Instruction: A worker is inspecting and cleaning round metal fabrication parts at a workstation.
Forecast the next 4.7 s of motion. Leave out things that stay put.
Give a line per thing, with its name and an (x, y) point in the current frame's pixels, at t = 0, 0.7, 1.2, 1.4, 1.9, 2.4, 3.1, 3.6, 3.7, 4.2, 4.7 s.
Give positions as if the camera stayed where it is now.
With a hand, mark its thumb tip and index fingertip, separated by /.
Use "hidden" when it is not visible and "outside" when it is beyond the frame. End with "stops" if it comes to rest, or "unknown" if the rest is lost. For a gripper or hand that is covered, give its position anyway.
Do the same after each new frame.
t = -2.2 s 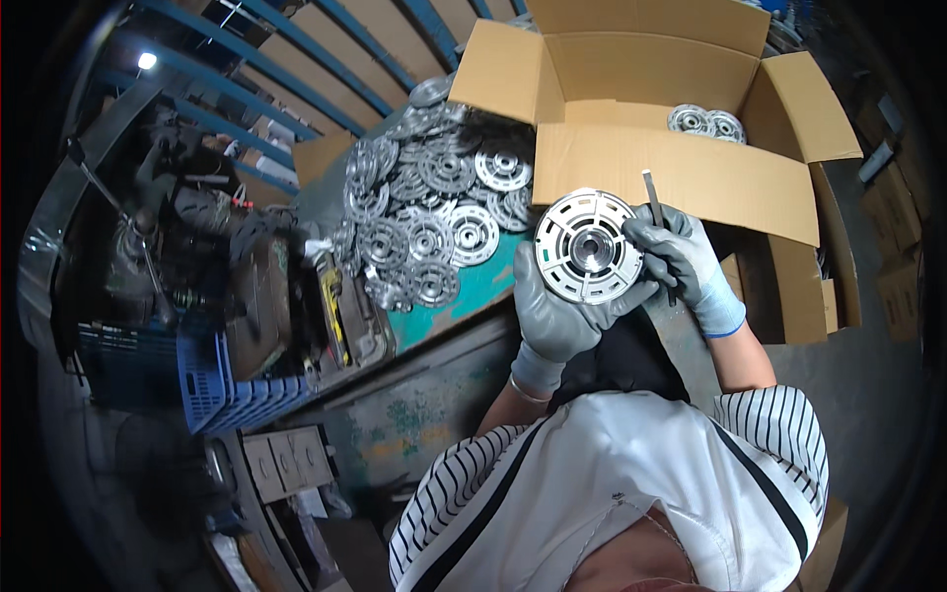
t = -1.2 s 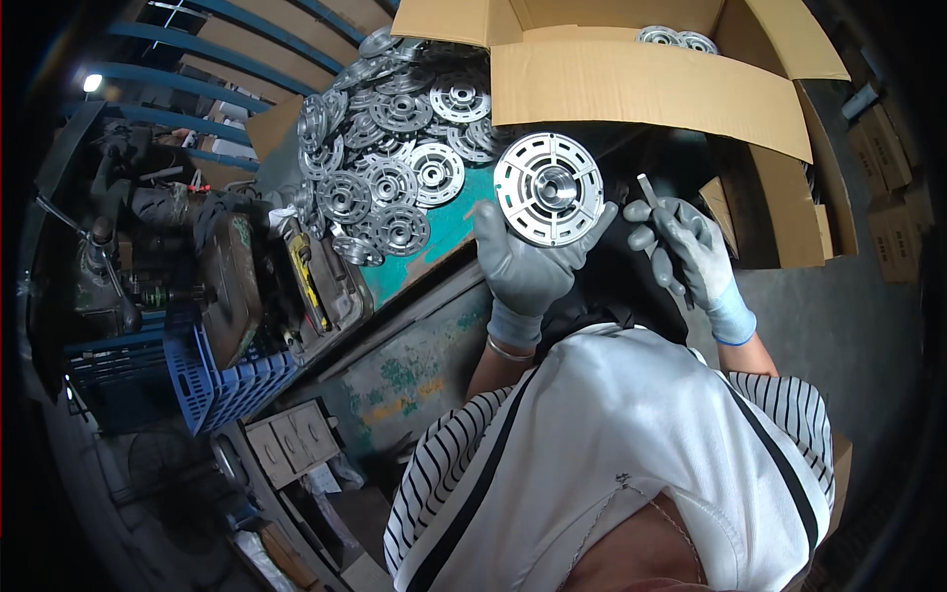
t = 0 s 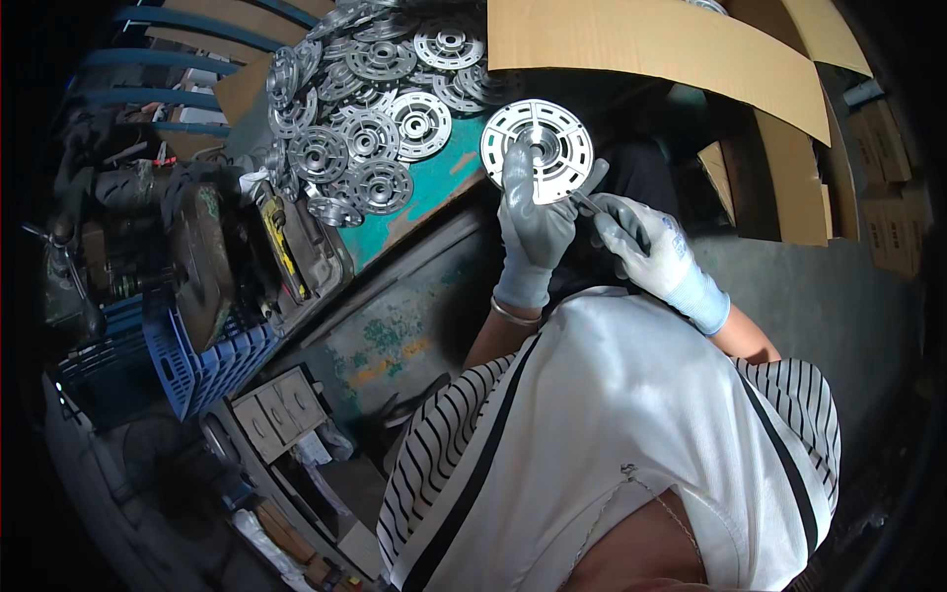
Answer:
round slotted metal disc: (537, 151) (547, 158) (557, 185) (567, 191) (524, 166) (533, 162) (537, 164) (538, 164) (537, 167) (537, 165) (527, 167)
thin flat metal scraper: (608, 216) (610, 239) (658, 176) (639, 168) (603, 231) (597, 228) (599, 224) (599, 226) (597, 228) (606, 244) (637, 194)
left hand: (547, 169)/(545, 134) (560, 182)/(558, 157) (550, 208)/(549, 188) (539, 192)/(562, 169) (547, 186)/(537, 151) (520, 166)/(543, 141) (523, 163)/(554, 145) (524, 165)/(549, 143) (528, 169)/(551, 149) (549, 207)/(547, 178) (542, 193)/(522, 163)
right hand: (601, 229)/(594, 205) (610, 248)/(598, 217) (640, 191)/(631, 172) (619, 182)/(610, 186) (598, 238)/(588, 235) (589, 237)/(586, 220) (593, 238)/(585, 214) (595, 236)/(589, 215) (597, 238)/(589, 214) (613, 254)/(600, 236) (629, 205)/(618, 182)

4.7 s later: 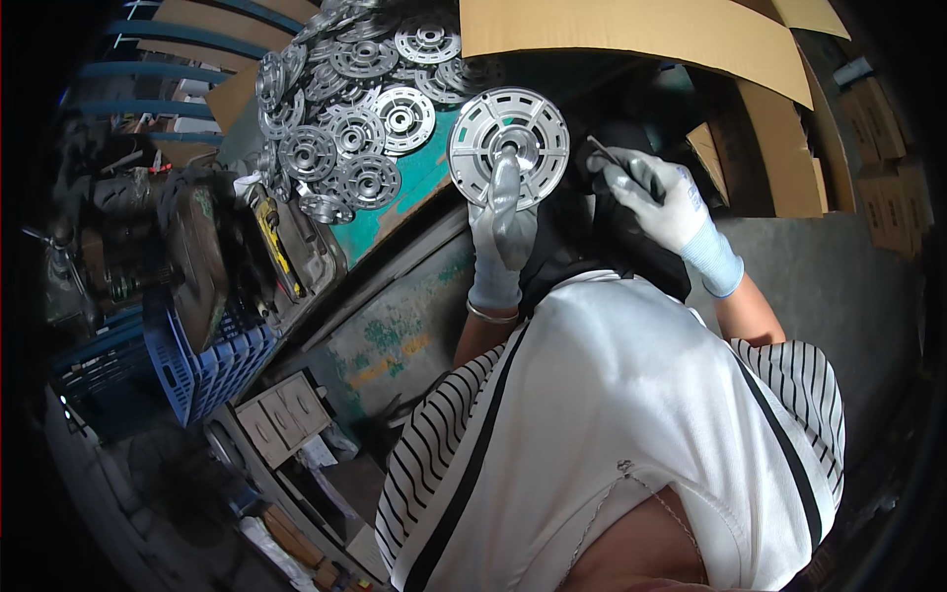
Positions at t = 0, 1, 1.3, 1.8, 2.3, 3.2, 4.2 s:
round slotted metal disc: (509, 148) (512, 161) (511, 162) (234, 171) hidden hidden hidden
thin flat metal scraper: (620, 167) (591, 126) (588, 135) outside outside (606, 8) (626, 152)
round slotted metal disc: hidden hidden hidden outside outside (520, 44) (494, 118)
left hand: (525, 172)/(504, 145) (502, 189)/(513, 162) (524, 198)/(488, 131) (248, 133)/(238, 142) (245, 148)/(224, 155) (417, 92)/(490, 35) (413, 140)/(475, 82)
right hand: (612, 178)/(601, 157) (585, 137)/(574, 131) (583, 150)/(571, 126) outside (635, 8)/(644, 3) (578, 16)/(588, 36) (632, 138)/(600, 158)

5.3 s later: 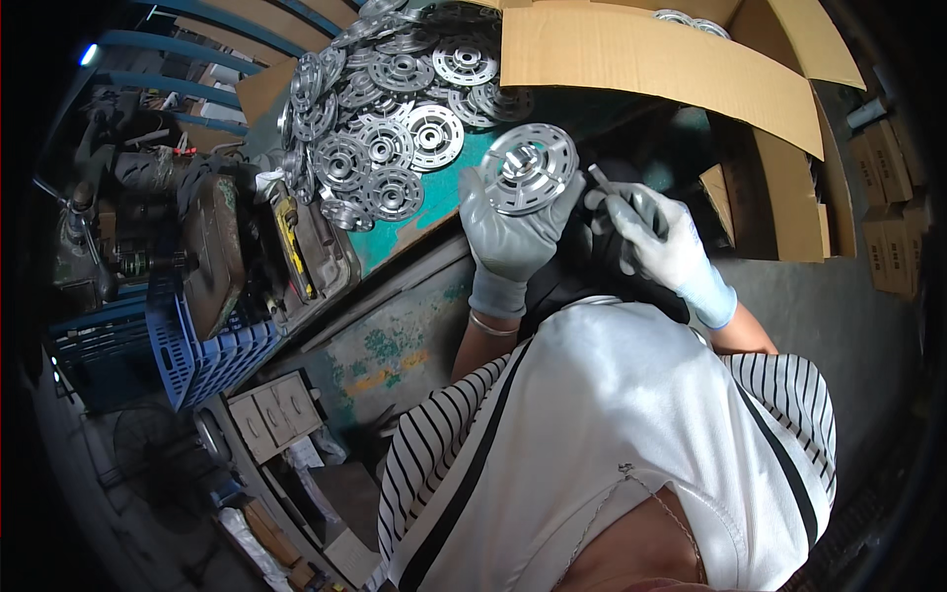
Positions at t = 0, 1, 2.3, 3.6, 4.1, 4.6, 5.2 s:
thin flat metal scraper: (621, 201) (600, 223) (622, 233) (613, 260) (617, 270) (662, 286) (650, 284)
round slotted metal disc: (528, 169) (526, 161) (568, 161) (590, 190) (609, 203) (631, 205) (623, 213)
left hand: (464, 168)/(532, 140) (521, 179)/(525, 144) (555, 168)/(587, 153) (617, 227)/(611, 202) (619, 233)/(607, 192) (620, 232)/(622, 208) (627, 254)/(620, 214)
right hand: (604, 212)/(596, 201) (591, 236)/(583, 217) (615, 240)/(607, 230) (610, 269)/(611, 258) (613, 274)/(613, 255) (647, 286)/(647, 263) (641, 285)/(641, 267)

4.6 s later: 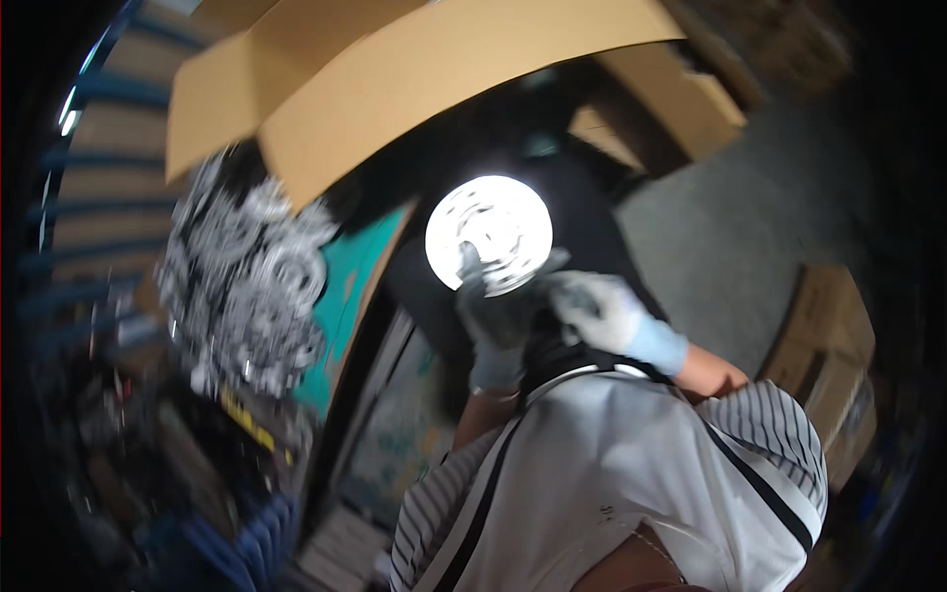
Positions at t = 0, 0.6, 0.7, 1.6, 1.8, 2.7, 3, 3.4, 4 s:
thin flat metal scraper: (570, 295) (557, 299) (558, 298) (557, 304) (555, 303) (551, 302) (551, 302) (544, 298) (540, 297)
round slotted metal disc: (488, 235) (487, 247) (489, 248) (486, 255) (488, 256) (480, 261) stops
left hand: (492, 272)/(485, 240) (519, 280)/(484, 251) (519, 280)/(484, 251) (476, 273)/(486, 249) (482, 270)/(488, 248) (485, 282)/(481, 250) (509, 286)/(476, 270) (486, 283)/(471, 260) (486, 280)/(465, 264)

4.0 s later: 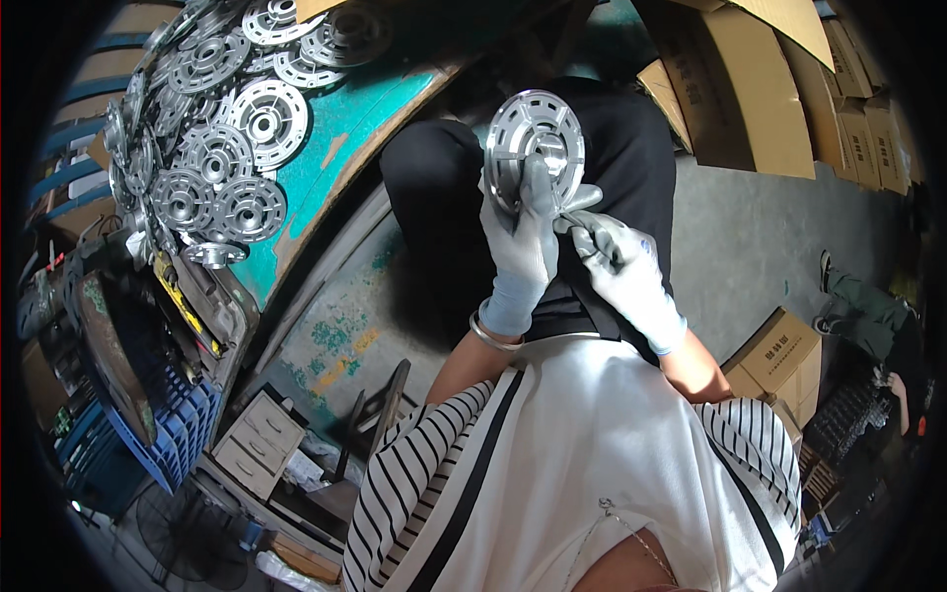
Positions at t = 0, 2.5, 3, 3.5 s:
thin flat metal scraper: (586, 234) (652, 219) (655, 197) (596, 159)
round slotted metal disc: (534, 154) (538, 191) (469, 136) (488, 98)
left hand: (533, 187)/(514, 158) (500, 214)/(476, 171) (422, 149)/(460, 106) (344, 139)/(463, 62)
right hand: (579, 236)/(572, 218) (649, 210)/(633, 184) (662, 157)/(621, 140) (578, 149)/(556, 121)

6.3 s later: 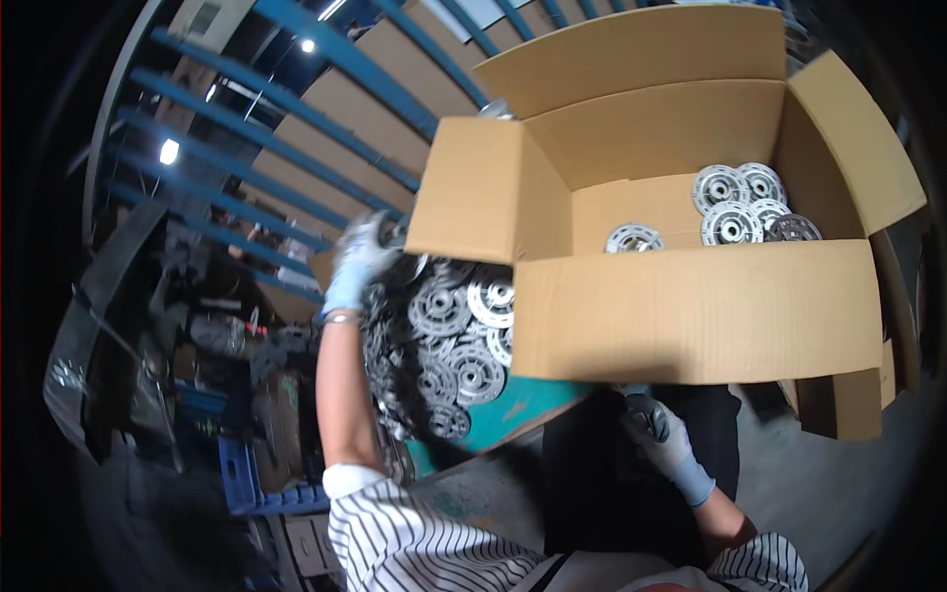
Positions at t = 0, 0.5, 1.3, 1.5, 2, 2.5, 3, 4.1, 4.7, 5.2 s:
thin flat metal scraper: (650, 419) hidden hidden hidden (682, 453) (688, 466) (680, 476) (678, 472) (696, 449) (697, 459)
round slotted metal disc: (388, 232) (394, 241) (403, 256) stops
round slotted metal disc: (633, 241) (633, 241) (621, 169) (567, 210) (588, 429) (626, 461) (621, 461) (618, 448) (626, 447) (619, 459)
left hand: (403, 241)/(385, 211) (703, 268)/(736, 211) (621, 179)/(610, 167) (497, 218)/(586, 198) (597, 452)/(594, 406) (577, 468)/(576, 414) (560, 450)/(612, 436) (557, 431)/(604, 414) (582, 457)/(628, 423) (534, 451)/(620, 424)
right hand: (628, 425)/(633, 402) (640, 412)/(648, 401) (652, 416)/(657, 409) (658, 405)/(661, 399) (684, 441)/(654, 427) (674, 456)/(667, 434) (682, 463)/(664, 452) (674, 454)/(659, 446) (682, 449)/(674, 422) (679, 460)/(673, 430)

